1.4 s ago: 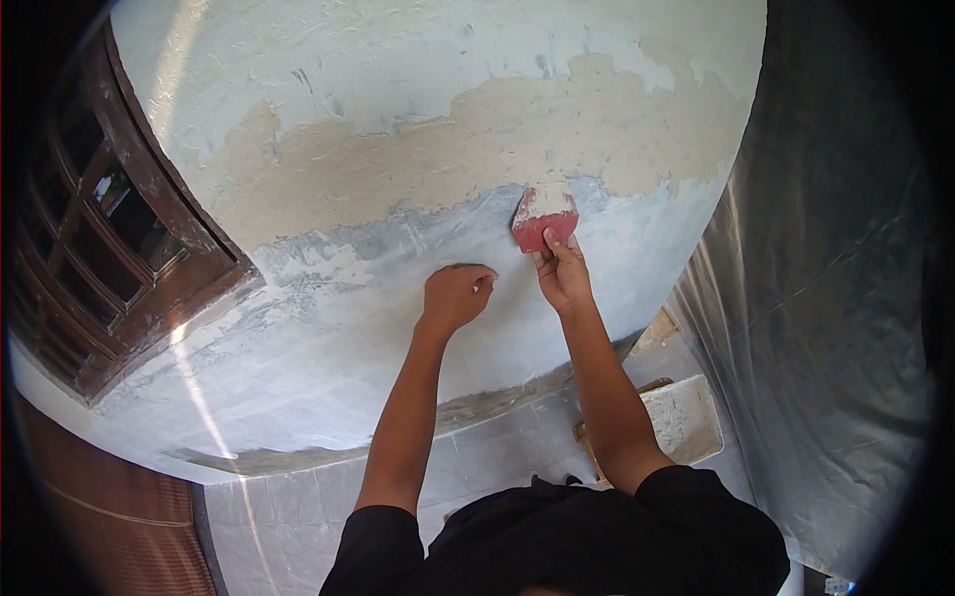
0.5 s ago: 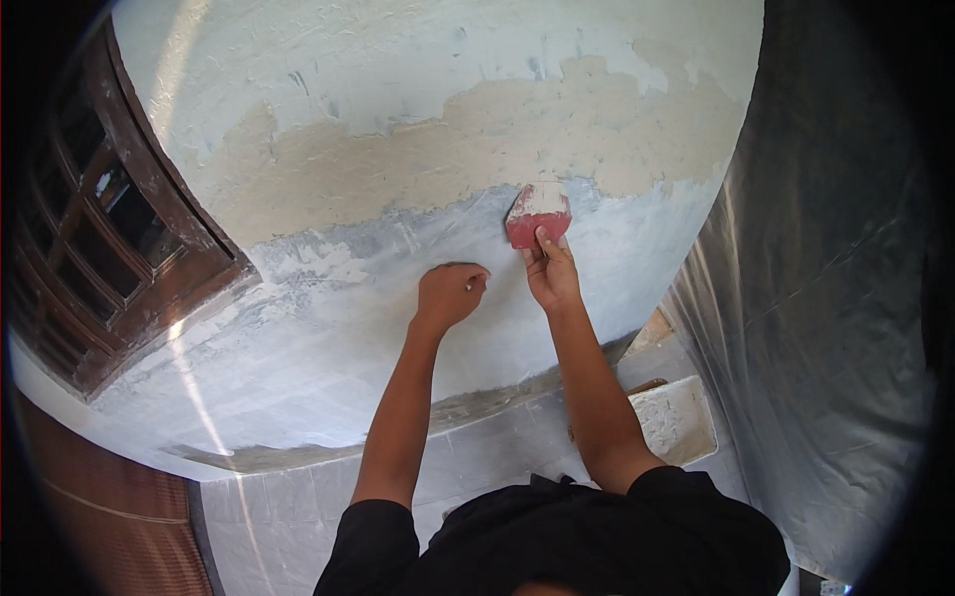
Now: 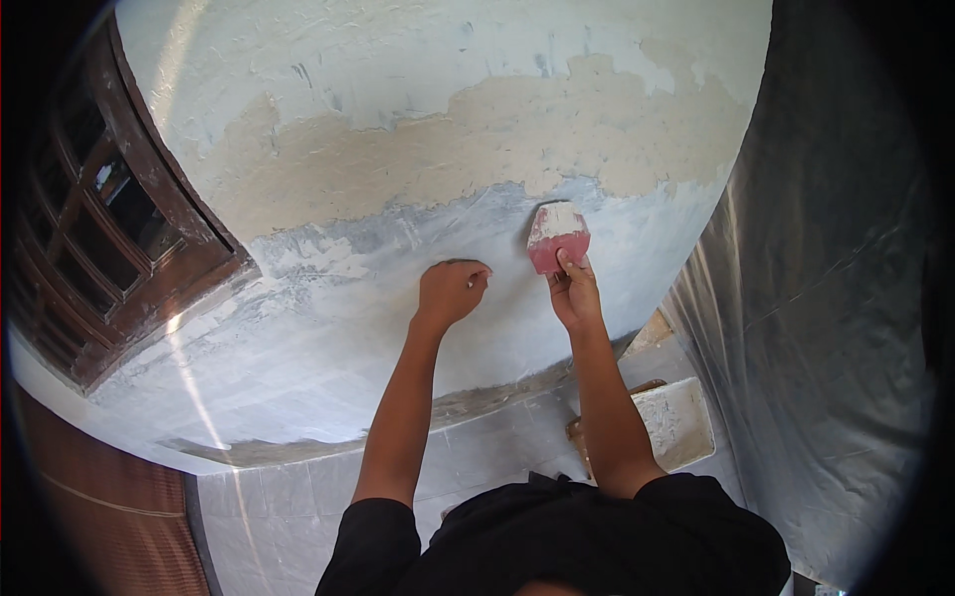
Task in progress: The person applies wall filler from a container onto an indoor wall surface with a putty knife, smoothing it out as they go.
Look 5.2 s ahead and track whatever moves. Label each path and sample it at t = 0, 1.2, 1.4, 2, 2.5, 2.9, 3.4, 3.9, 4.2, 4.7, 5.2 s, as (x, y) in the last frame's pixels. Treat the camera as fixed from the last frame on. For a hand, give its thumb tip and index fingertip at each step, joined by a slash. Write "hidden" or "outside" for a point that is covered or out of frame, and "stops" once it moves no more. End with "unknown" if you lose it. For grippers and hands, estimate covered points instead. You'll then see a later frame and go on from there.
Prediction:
red plastic putty knife: (558, 237) (564, 155) (559, 146) (566, 155) (569, 140) (598, 148) (596, 151) (594, 158) (590, 153) (589, 149) (610, 205)
right hand: (559, 247)/(562, 235) (582, 151)/(569, 139) (571, 142)/(560, 130) (585, 144)/(574, 133) (583, 136)/(572, 122) (612, 147)/(604, 134) (607, 146)/(600, 132) (607, 152)/(600, 140) (605, 148)/(597, 134) (604, 144)/(597, 132) (626, 204)/(621, 194)

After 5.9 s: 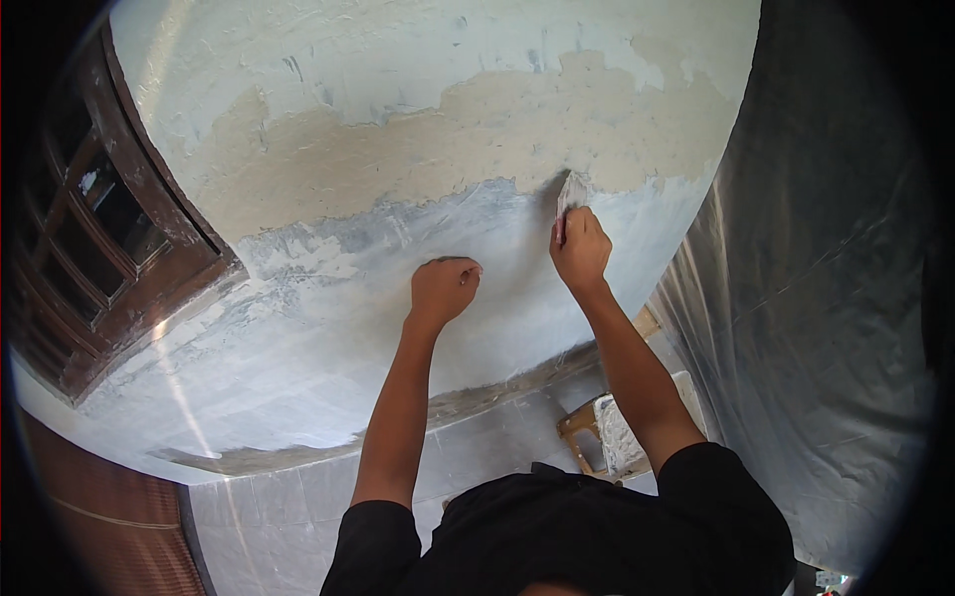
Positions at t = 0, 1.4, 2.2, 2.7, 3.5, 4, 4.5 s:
red plastic putty knife: (570, 201) (588, 278) (639, 442) (630, 456) (621, 437) (616, 436) (612, 438)
left hand: (471, 271)/(476, 274) (480, 294)/(482, 292) (583, 439)/(582, 433) (571, 472)/(567, 467) (553, 479)/(549, 474) (547, 485)/(544, 480) (545, 490)/(540, 486)
right hand: (556, 223)/(568, 225) (581, 293)/(592, 297) (644, 444)/(644, 445) (636, 457)/(639, 459) (628, 435)/(628, 440) (623, 436)/(625, 437) (619, 434)/(618, 436)

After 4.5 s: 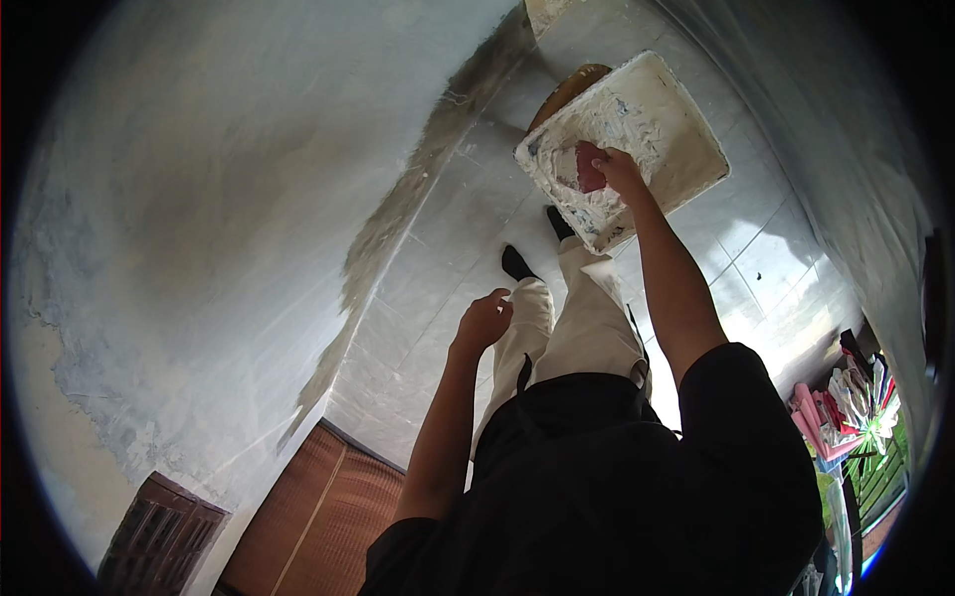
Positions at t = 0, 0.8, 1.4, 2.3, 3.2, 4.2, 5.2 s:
red plastic putty knife: (583, 167) (551, 106) (134, 144) (72, 241) (96, 222) hidden hidden
left hand: (509, 305)/(505, 293) (486, 262)/(482, 242) (287, 256)/(279, 230) (191, 304)/(183, 286) (197, 304)/(192, 289) (163, 284)/(161, 271) (163, 282)/(168, 269)
right hand: (591, 160)/(593, 159) (572, 129)/(569, 100) (168, 175)/(168, 120) (120, 263)/(113, 283) (133, 246)/(131, 261) unknown

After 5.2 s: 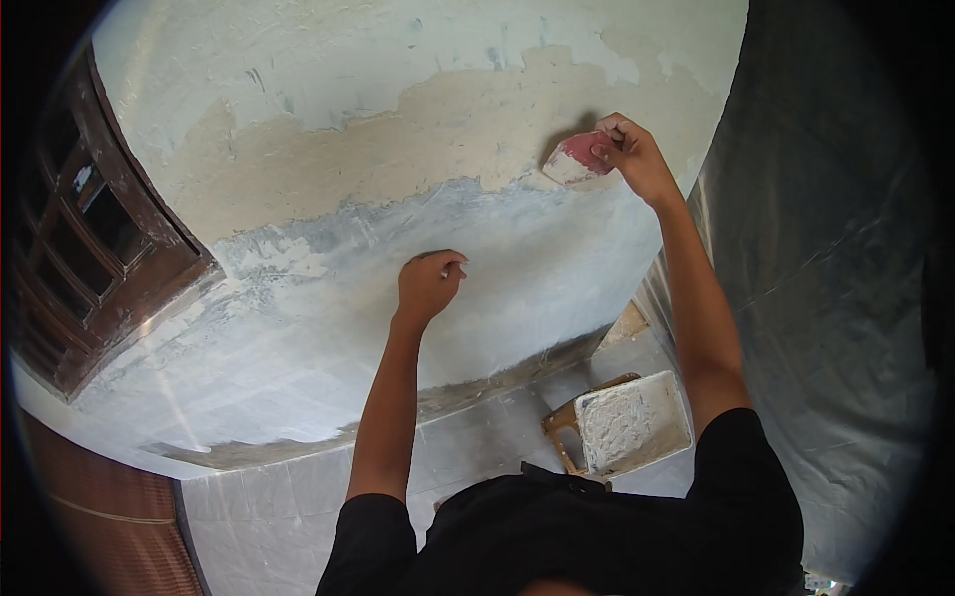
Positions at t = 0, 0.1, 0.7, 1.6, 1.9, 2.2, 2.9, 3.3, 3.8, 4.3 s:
red plastic putty knife: (579, 158) (573, 157) (586, 144) (576, 156) (589, 130) (571, 155) (591, 157) (606, 152) (596, 166) (580, 186)
right hand: (594, 147)/(595, 136) (587, 148)/(587, 138) (601, 140)/(600, 130) (591, 143)/(589, 132) (603, 126)/(603, 116) (586, 144)/(584, 134) (606, 145)/(603, 133) (623, 141)/(623, 130) (611, 154)/(610, 142) (605, 186)/(615, 188)

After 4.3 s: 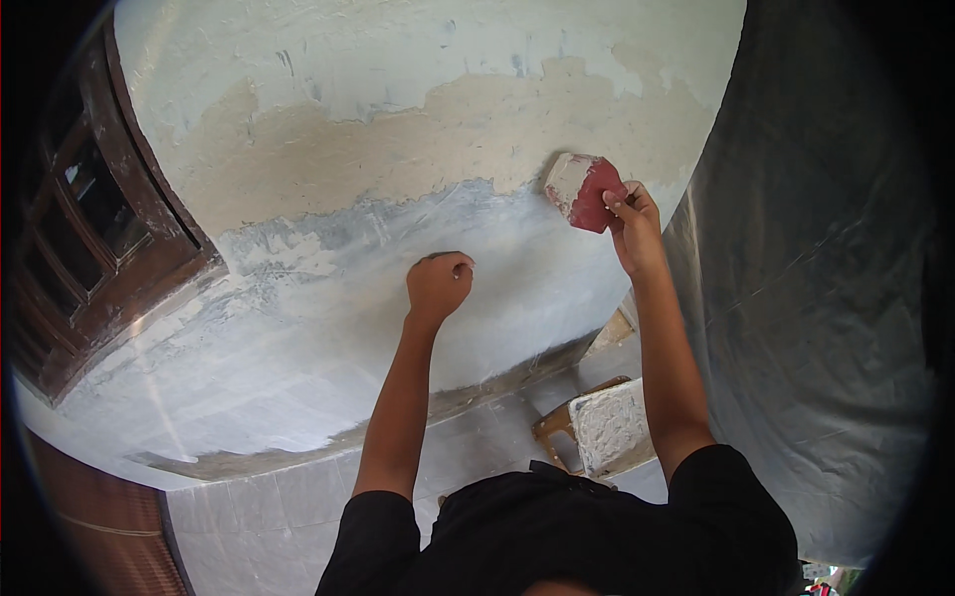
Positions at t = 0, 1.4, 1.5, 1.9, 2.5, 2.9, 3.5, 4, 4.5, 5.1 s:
red plastic putty knife: (583, 191) (531, 190) (529, 194) (529, 205) (593, 216) (586, 198) (546, 168) (541, 186) (543, 188) (539, 177)
right hand: (607, 192)/(617, 193) (504, 205)/(510, 209) (497, 209)/(503, 214) (498, 227)/(502, 235) (609, 220)/(625, 229) (600, 193)/(582, 183) (552, 214)/(556, 216) (524, 234)/(527, 232) (517, 240)/(524, 238) (515, 226)/(520, 225)

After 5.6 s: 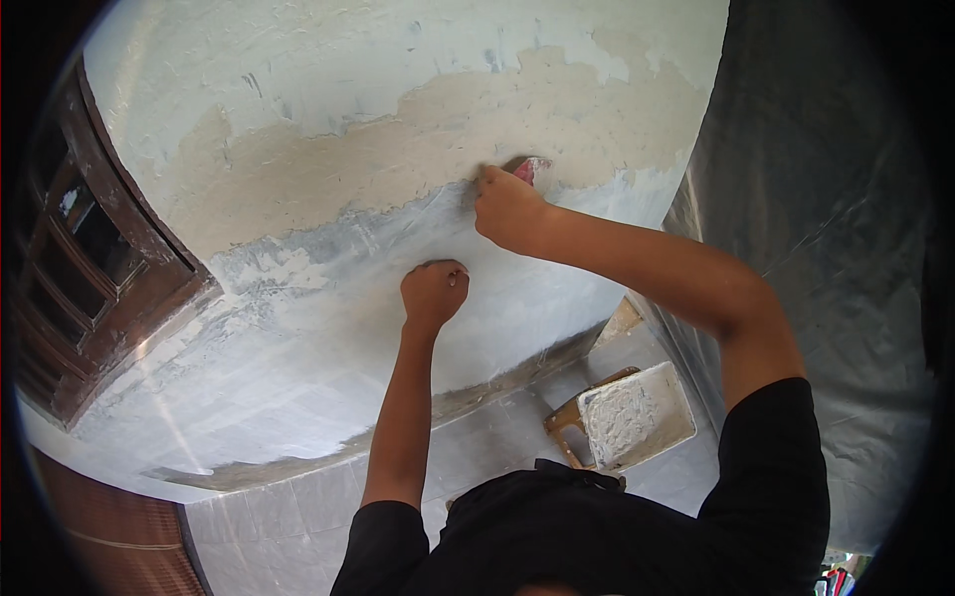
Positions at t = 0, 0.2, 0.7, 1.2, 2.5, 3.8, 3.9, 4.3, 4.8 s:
red plastic putty knife: (527, 174) (506, 171) (552, 179) (524, 141) (530, 152) (641, 448) (630, 455) (620, 444) (651, 452)
left hand: (456, 274)/(460, 275) (455, 275)/(461, 277) (459, 274)/(463, 275) (460, 273)/(463, 274) (490, 275)/(494, 271) (579, 442)/(579, 440) (575, 451)/(575, 449) (566, 469)/(564, 466) (560, 468)/(558, 466)
right hand: (503, 224)/(510, 224) (487, 226)/(492, 227) (555, 174)/(552, 176) (537, 135)/(531, 139) (544, 141)/(529, 139) (646, 446)/(646, 445) (638, 453)/(639, 455) (627, 444)/(629, 447) (658, 449)/(661, 451)

